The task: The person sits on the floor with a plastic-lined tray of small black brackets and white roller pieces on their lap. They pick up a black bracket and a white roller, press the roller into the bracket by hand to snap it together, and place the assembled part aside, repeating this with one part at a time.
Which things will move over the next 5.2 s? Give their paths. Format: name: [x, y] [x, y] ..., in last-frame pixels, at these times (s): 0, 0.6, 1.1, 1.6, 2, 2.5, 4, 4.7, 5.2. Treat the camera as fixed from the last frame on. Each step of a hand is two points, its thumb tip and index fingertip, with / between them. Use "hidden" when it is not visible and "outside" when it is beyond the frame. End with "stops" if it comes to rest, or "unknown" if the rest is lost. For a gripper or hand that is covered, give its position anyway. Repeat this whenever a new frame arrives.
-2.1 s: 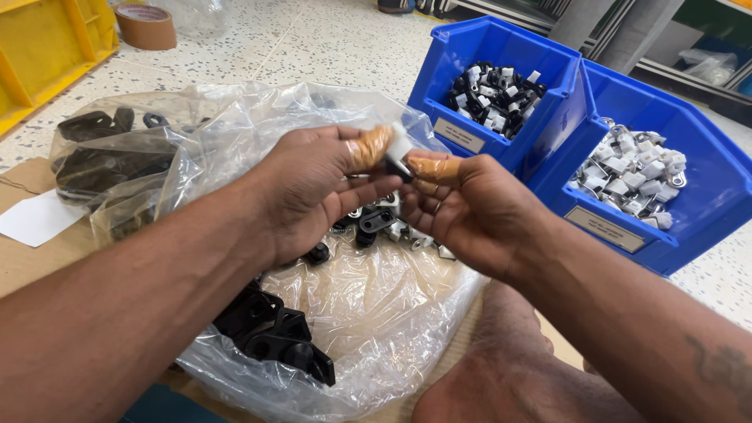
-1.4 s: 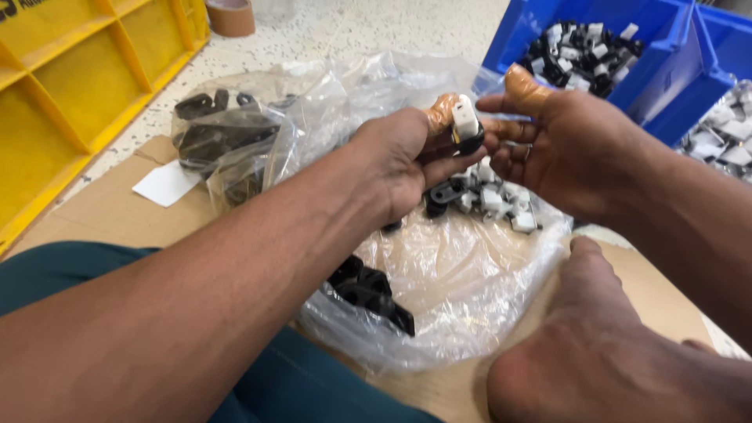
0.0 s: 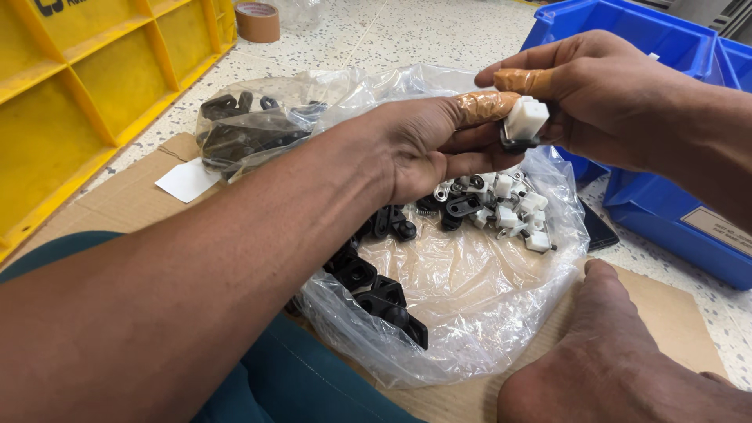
black bracket with white roller: [523, 122] [468, 120] [485, 120] [495, 127] [498, 118] [488, 119] hidden hidden hidden
black plastic bracket: hidden hidden hidden hidden hidden hidden [452, 147] [478, 156] [480, 103]
white roller with metal pin: hidden hidden hidden hidden hidden hidden hidden [503, 136] [511, 114]
left hand: [512, 90]/[514, 111] [479, 141]/[474, 130] [488, 132]/[500, 139] [502, 146]/[517, 152] [487, 142]/[503, 129] [496, 148]/[496, 130] [446, 123]/[461, 143] [470, 142]/[468, 155] [473, 126]/[480, 117]
right hand: [511, 78]/[485, 88] [513, 119]/[492, 132] [512, 112]/[497, 121] [504, 108]/[483, 116] [508, 109]/[482, 106] [517, 129]/[492, 135] [469, 161]/[468, 150] [500, 157]/[491, 129] [519, 125]/[503, 112]

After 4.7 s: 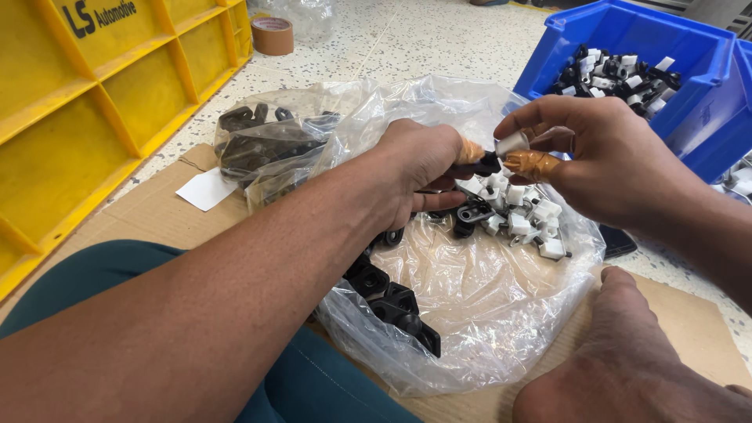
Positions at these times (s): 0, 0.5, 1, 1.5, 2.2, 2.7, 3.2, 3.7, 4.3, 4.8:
black plastic bracket: [488, 163] [489, 110] [524, 123] [508, 152] [524, 163] [525, 154] [532, 148] [544, 150] [505, 133] [520, 152]
white roller with metal pin: [512, 143] [519, 121] [529, 148] [525, 119] [522, 140] [522, 135] [542, 126] [555, 128] [521, 111] [492, 121]
left hand: [479, 149]/[478, 162] [482, 133]/[489, 125] [492, 132]/[505, 122] [489, 148]/[498, 135] [503, 134]/[520, 144] [501, 124]/[514, 131] [527, 108]/[535, 120] [536, 112]/[545, 126] [509, 100]/[515, 131] [508, 142]/[505, 138]
right hand: [509, 164]/[500, 136] [528, 132]/[511, 120] [546, 139]/[521, 141] [537, 140]/[523, 124] [544, 111]/[521, 112] [539, 97]/[518, 120] [555, 107]/[524, 103] [553, 86]/[517, 96] [534, 98]/[509, 115] [531, 116]/[516, 129]

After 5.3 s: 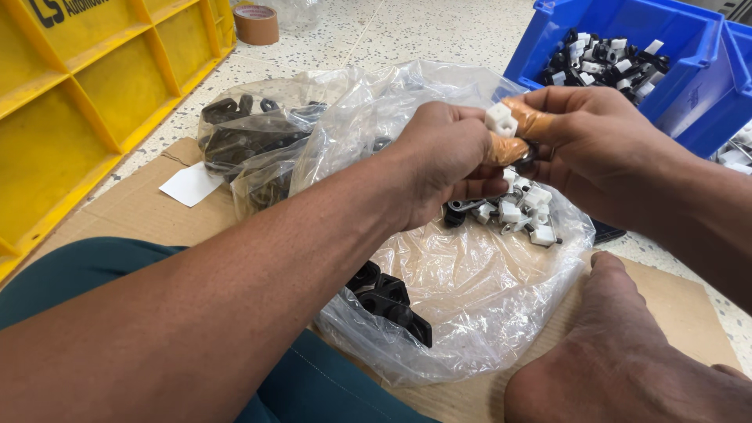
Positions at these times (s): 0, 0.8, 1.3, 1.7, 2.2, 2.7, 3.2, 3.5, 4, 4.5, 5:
black plastic bracket: hidden hidden hidden hidden [446, 171] [479, 155] [478, 109] [504, 117] [497, 151] [486, 136] [497, 145]
white roller with metal pin: hidden hidden hidden hidden hidden [502, 138] [509, 119] [509, 147] [506, 125] [491, 109] [497, 122]
left hand: [500, 145]/[521, 147] [452, 162]/[453, 145] [463, 209]/[454, 183] [450, 203]/[450, 182] [450, 170]/[451, 167] [468, 150]/[475, 158] [465, 135]/[477, 125] [479, 124]/[496, 107] [476, 139]/[484, 145] [465, 130]/[481, 111] [484, 116]/[500, 125]
right hand: [519, 116]/[504, 115] [621, 27]/[590, 47] [482, 175]/[486, 149] [459, 171]/[470, 154] [463, 195]/[463, 169] [503, 158]/[494, 129] [519, 133]/[501, 120] [523, 139]/[497, 145] [516, 135]/[505, 124] [519, 126]/[499, 130] [521, 97]/[497, 105]

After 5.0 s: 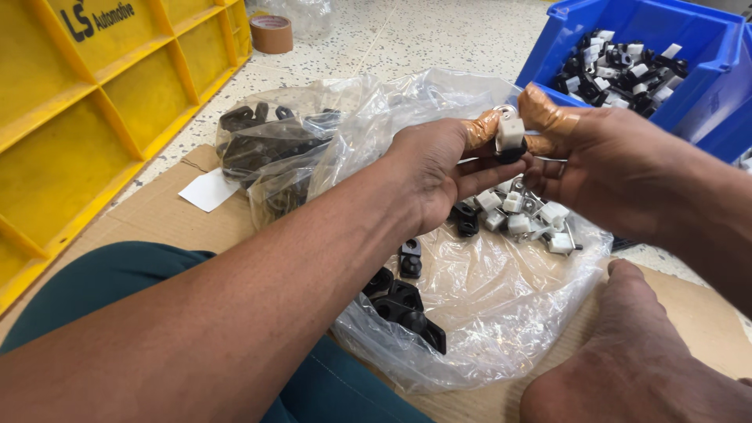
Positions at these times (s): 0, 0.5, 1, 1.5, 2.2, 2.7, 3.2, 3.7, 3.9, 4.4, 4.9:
black plastic bracket: [510, 152] [531, 140] [538, 139] [528, 153] [500, 122] [506, 152] [536, 156] [530, 136] [487, 120] [473, 125] hidden
white roller with metal pin: [510, 129] [532, 117] [550, 116] [544, 136] [498, 97] [482, 117] [513, 121] [507, 111] [506, 107] [499, 116] hidden
left hand: [497, 123]/[512, 132] [517, 98]/[530, 119] [520, 98]/[526, 112] [530, 110]/[531, 124] [501, 107]/[496, 111] [500, 130]/[513, 132] [520, 143]/[541, 145] [511, 133]/[529, 121] [508, 140]/[510, 117] [503, 142]/[502, 128] [452, 199]/[461, 186]
right hand: [534, 104]/[509, 112] [549, 94]/[519, 104] [555, 99]/[521, 86] [531, 80]/[496, 91] [533, 101]/[515, 111] [511, 123]/[495, 128] [530, 114]/[513, 111] [533, 92]/[508, 101] [557, 91]/[527, 120] [543, 116]/[523, 130] [576, 66]/[561, 81]

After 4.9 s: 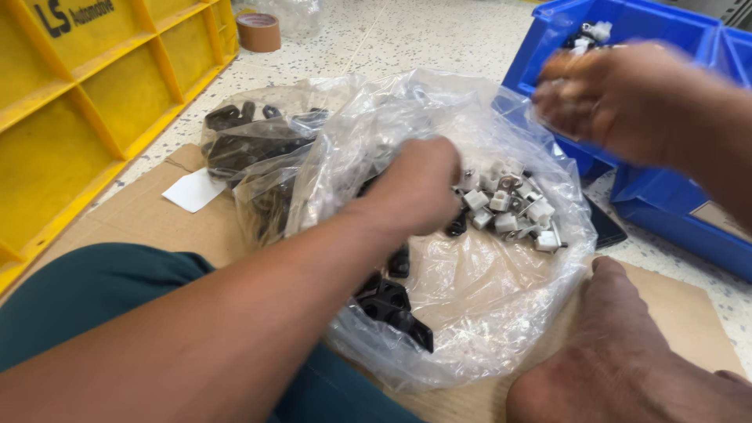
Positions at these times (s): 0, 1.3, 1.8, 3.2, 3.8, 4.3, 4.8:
black plastic bracket: hidden [463, 122] [499, 104] [514, 163] [519, 145] [518, 160] [481, 130]
white roller with metal pin: hidden [504, 131] [510, 133] [509, 142] [529, 126] [530, 144] [490, 114]
left hand: [440, 198]/[449, 185] [470, 142]/[479, 123] [471, 129]/[487, 112] [491, 128]/[505, 141] [511, 107]/[520, 120] [520, 118]/[524, 130] [494, 101]/[503, 125]
right hand: [560, 67]/[546, 81] [509, 136]/[499, 126] [528, 128]/[497, 133] [536, 106]/[512, 109] [540, 98]/[511, 100] [518, 91]/[489, 101] [520, 103]/[503, 112]

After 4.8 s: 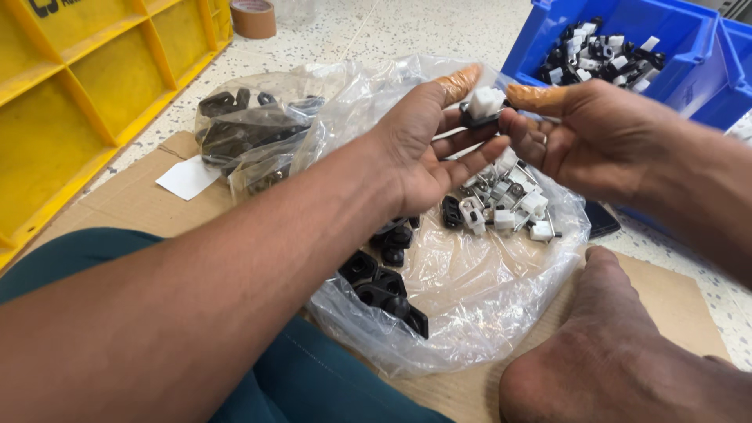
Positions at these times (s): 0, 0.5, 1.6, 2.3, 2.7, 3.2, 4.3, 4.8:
black plastic bracket: [477, 119] [490, 138] [519, 146] [502, 132] hidden hidden hidden hidden
white roller with metal pin: [486, 102] [462, 116] [492, 114] [476, 113] outside [624, 21] stops
white roller with metal pin: [472, 214] [472, 214] [472, 214] [472, 214] [472, 214] hidden [557, 109] [519, 127]
left hand: [490, 89]/[500, 114] [484, 129]/[497, 139] [495, 132]/[516, 128] [490, 133]/[495, 124] [418, 195]/[427, 181] [454, 212]/[442, 194] [476, 134]/[475, 122] [477, 145]/[484, 117]
right hand: [516, 91]/[500, 102] [514, 107]/[495, 130] [524, 109]/[497, 111] [522, 115]/[500, 125] [586, 60]/[563, 63] [458, 226]/[456, 199] [550, 118]/[546, 107] [508, 153]/[504, 117]

